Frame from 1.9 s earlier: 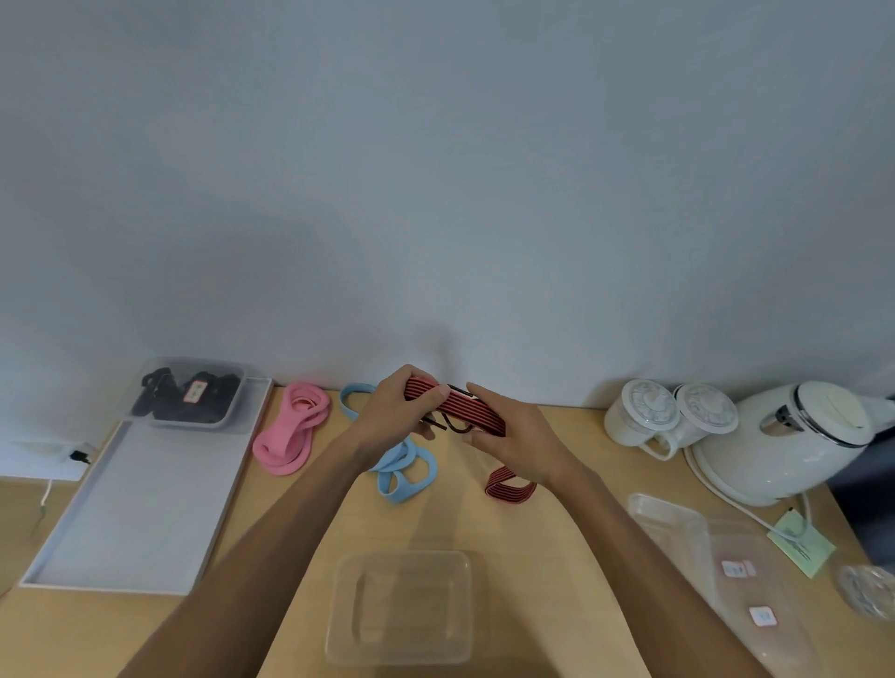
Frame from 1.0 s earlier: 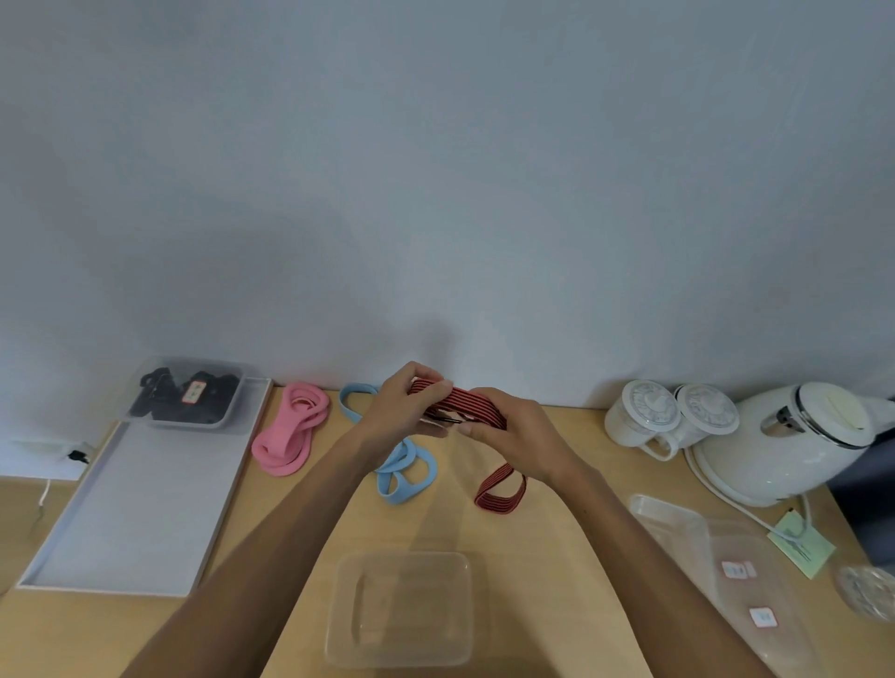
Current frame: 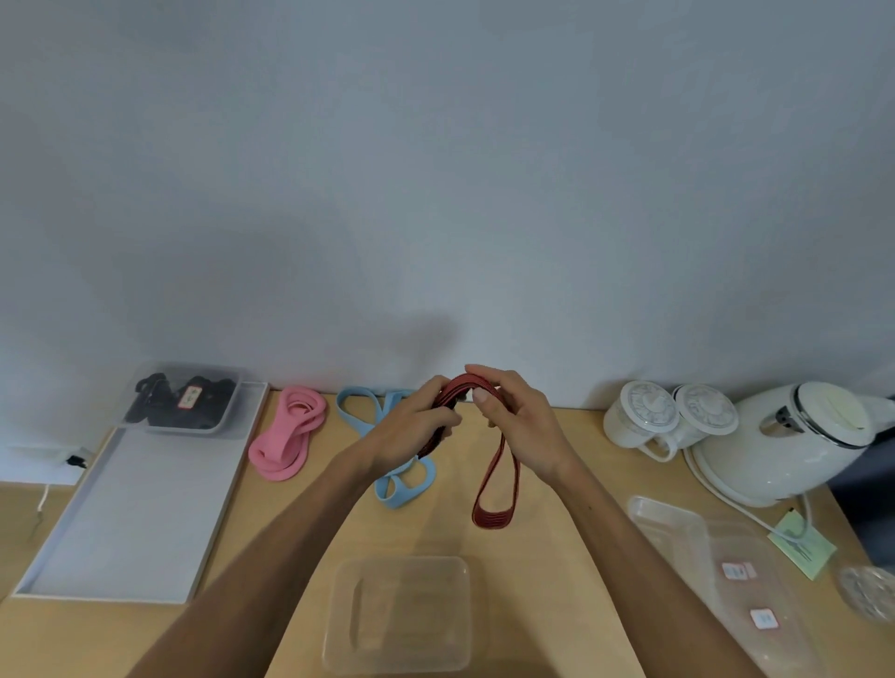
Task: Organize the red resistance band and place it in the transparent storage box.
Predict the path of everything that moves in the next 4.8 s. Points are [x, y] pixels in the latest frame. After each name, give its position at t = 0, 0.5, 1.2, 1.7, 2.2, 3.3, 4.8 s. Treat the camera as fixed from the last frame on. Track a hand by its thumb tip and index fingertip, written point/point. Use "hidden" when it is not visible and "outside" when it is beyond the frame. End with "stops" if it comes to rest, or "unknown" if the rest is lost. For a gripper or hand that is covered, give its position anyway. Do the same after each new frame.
red striped resistance band: [464, 387] [439, 396] [461, 421] [458, 399] [444, 405] [411, 541] [437, 597]
left hand: [459, 415]/[464, 406] [441, 386]/[450, 388] [439, 427]/[452, 373] [465, 407]/[455, 393] [457, 395]/[451, 386] [401, 543]/[393, 502] [429, 553]/[420, 538]
right hand: [474, 389]/[465, 365] [455, 399]/[455, 361] [453, 435]/[449, 390] [469, 405]/[465, 370] [455, 416]/[466, 370] [440, 549]/[432, 534] [449, 571]/[444, 566]

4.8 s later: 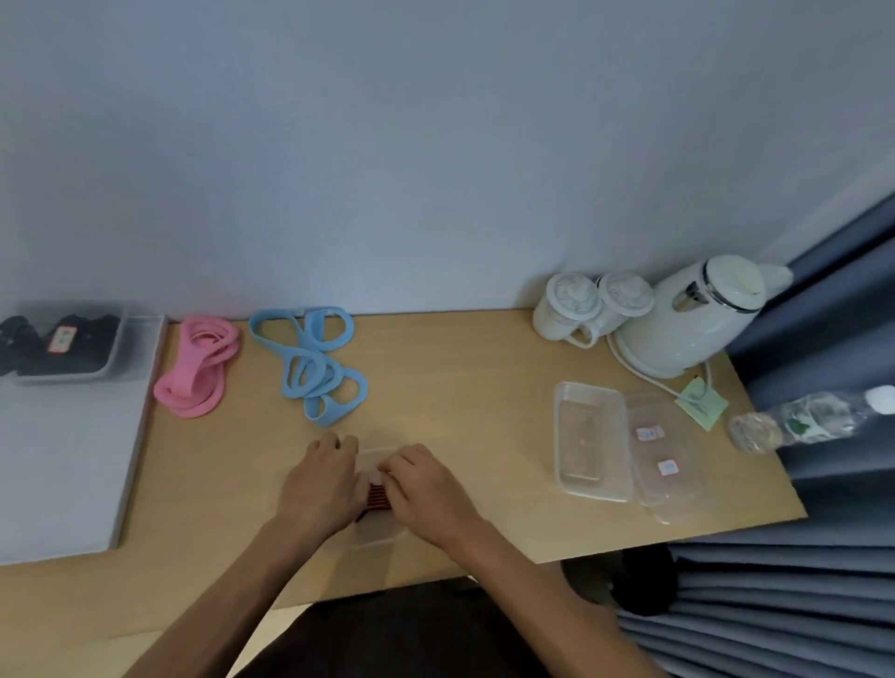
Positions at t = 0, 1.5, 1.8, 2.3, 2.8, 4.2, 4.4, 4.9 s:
red striped resistance band: [376, 496] [347, 497] [347, 497] [347, 497] [347, 497] [347, 497] [347, 497] [345, 486]
transparent storage box: [369, 509] [369, 509] [369, 509] [369, 509] [369, 509] [369, 509] [369, 509] [354, 482]
transparent lid with red-edged label: [668, 468] [649, 419] [528, 418] [371, 475] [348, 498] [349, 485] [348, 486] [356, 477]
left hand: [366, 460]/[356, 447] [546, 400]/[544, 383] [469, 421]/[466, 356] [348, 526]/[348, 423] [322, 556]/[322, 456] [322, 469]/[313, 435] [302, 464]/[288, 431] [292, 476]/[280, 486]
right hand: [385, 472]/[383, 469] [633, 464]/[699, 399] [537, 473]/[552, 378] [390, 523]/[381, 421] [368, 547]/[357, 453] [354, 472]/[371, 432] [361, 470]/[373, 424] [393, 468]/[405, 435]

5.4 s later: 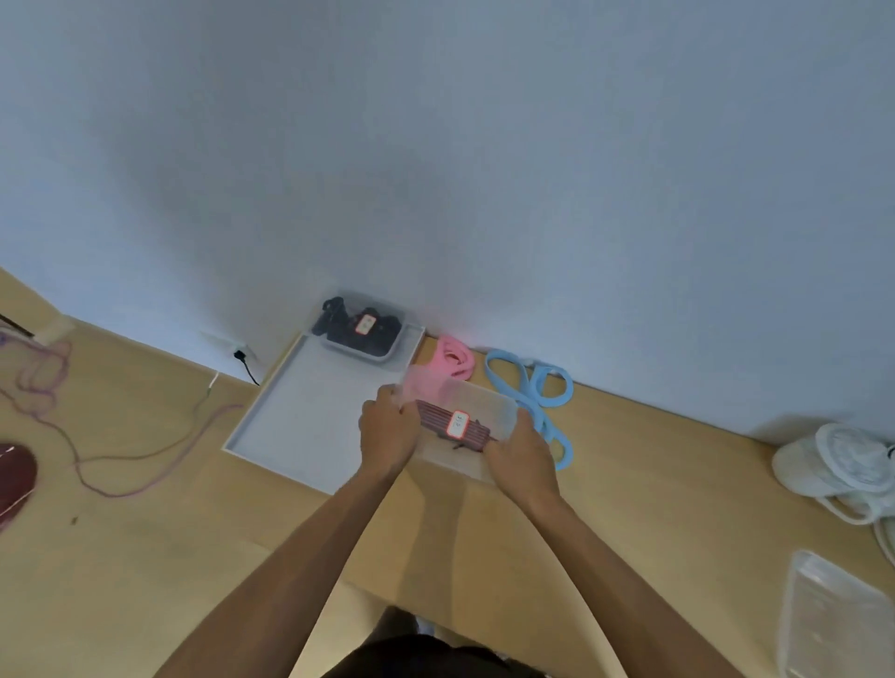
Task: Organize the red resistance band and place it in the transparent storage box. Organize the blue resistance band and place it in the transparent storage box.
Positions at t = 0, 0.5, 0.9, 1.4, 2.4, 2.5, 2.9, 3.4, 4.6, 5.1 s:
red striped resistance band: [450, 425] [354, 318] [354, 307] [343, 304] stops
transparent storage box: [454, 426] [358, 319] [358, 307] [348, 305] stops
transparent lid with red-edged label: [457, 422] [358, 315] [357, 302] [347, 299] stops
transparent storage box: [839, 622] [839, 622] [839, 622] [839, 622] [839, 622] [839, 622] [855, 639] [745, 565] [555, 560] [555, 560]
left hand: [405, 401]/[395, 384] [319, 304]/[295, 295] [324, 296]/[295, 284] [436, 338]/[443, 336] [746, 596]/[753, 604] [764, 604]/[760, 601] [815, 628]/[801, 611] [714, 491]/[716, 487] [519, 445]/[525, 418] [515, 418]/[514, 422]
right hand: [492, 440]/[508, 408] [380, 334]/[394, 316] [371, 318]/[387, 306] [471, 360]/[475, 354] outside outside outside [802, 561]/[786, 542] [588, 484]/[580, 475] [544, 450]/[536, 424]

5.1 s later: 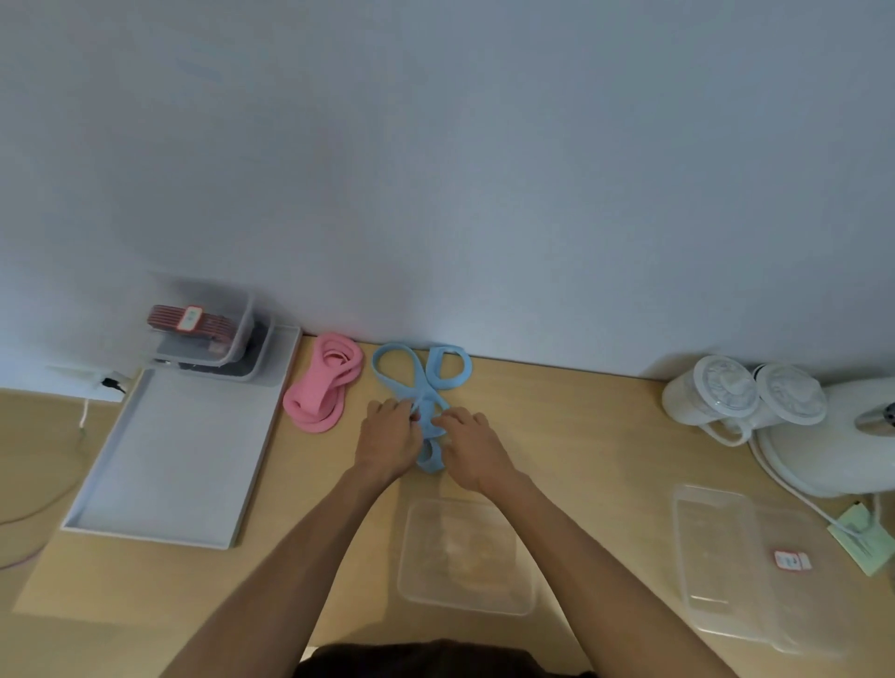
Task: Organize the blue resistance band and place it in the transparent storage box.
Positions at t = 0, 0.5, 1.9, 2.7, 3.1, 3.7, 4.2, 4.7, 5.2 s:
blue resistance band: [425, 398] [434, 401] [500, 407] [475, 427] [463, 427] [495, 413] [484, 424] [475, 440] [468, 442]
left hand: [408, 417]/[410, 420] [423, 387]/[437, 391] [441, 356]/[445, 360] [400, 407]/[400, 399] [426, 444]/[454, 407] [453, 389]/[439, 386] [400, 424]/[402, 420] [396, 460]/[385, 454] [393, 461]/[375, 415]
right hand: [445, 443]/[436, 415] [440, 450]/[436, 410] [598, 439]/[597, 426] [454, 478]/[430, 455] [463, 442]/[457, 416] [540, 413]/[541, 412] [560, 416]/[558, 418] [565, 447]/[561, 435] [551, 453]/[554, 420]

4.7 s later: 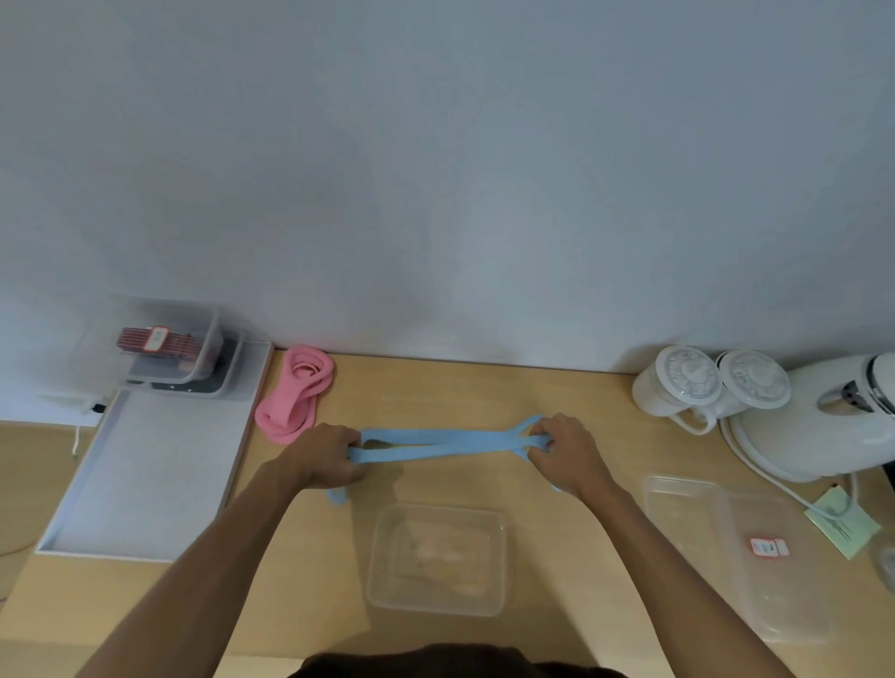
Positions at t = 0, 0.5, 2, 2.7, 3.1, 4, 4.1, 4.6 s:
blue resistance band: [445, 443] [440, 446] [440, 444] [463, 450] [466, 450] [463, 443] stops
left hand: [363, 467]/[352, 461] [363, 468]/[345, 424] [368, 454]/[360, 431] [389, 462]/[379, 419] [353, 451]/[363, 421] [342, 445]/[338, 425] [341, 447]/[333, 437] [343, 449]/[330, 446]
right hand: [532, 446]/[529, 433] [521, 452]/[524, 419] [526, 453]/[513, 427] [534, 461]/[539, 416] [582, 457]/[577, 438] [579, 441]/[577, 423] [584, 444]/[579, 430] [580, 443]/[578, 421]

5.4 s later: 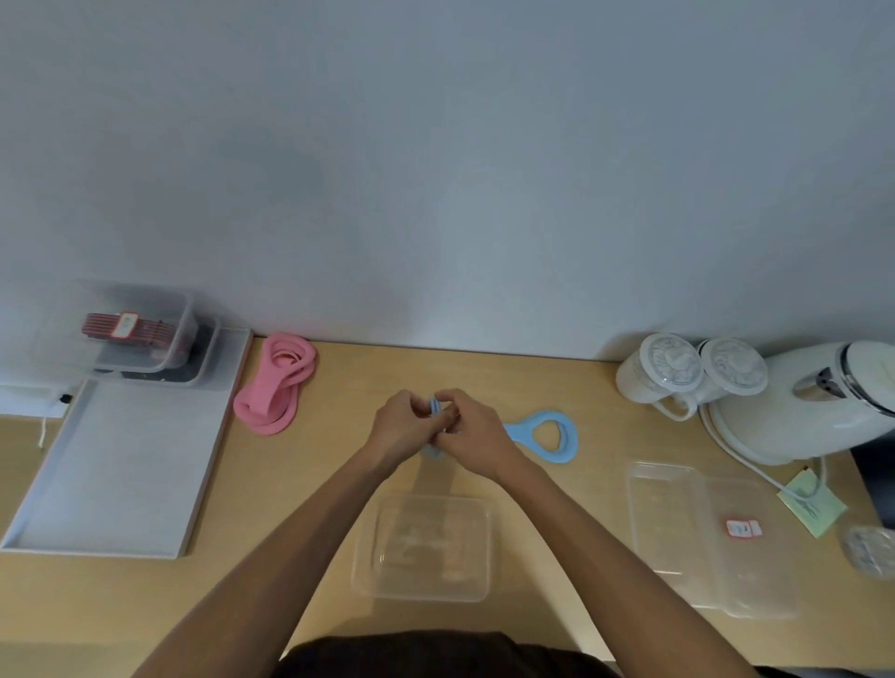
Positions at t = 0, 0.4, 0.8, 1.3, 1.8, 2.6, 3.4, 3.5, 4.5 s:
blue resistance band: [482, 432] [499, 424] [525, 430] [526, 432] [486, 420] [467, 427] [444, 471] [437, 493] [423, 545]
left hand: [456, 406]/[433, 414] [450, 429]/[454, 399] [463, 430]/[486, 407] [457, 430]/[474, 429] [473, 392]/[473, 416] [453, 422]/[449, 411] [435, 465]/[431, 451] [426, 486]/[421, 472] [409, 548]/[412, 524]
right hand: [432, 429]/[433, 394] [537, 415]/[535, 399] [570, 433]/[573, 418] [565, 437]/[568, 427] [480, 418]/[500, 404] [501, 420]/[499, 418] [468, 473]/[474, 464] [460, 494]/[468, 485] [434, 549]/[438, 519]

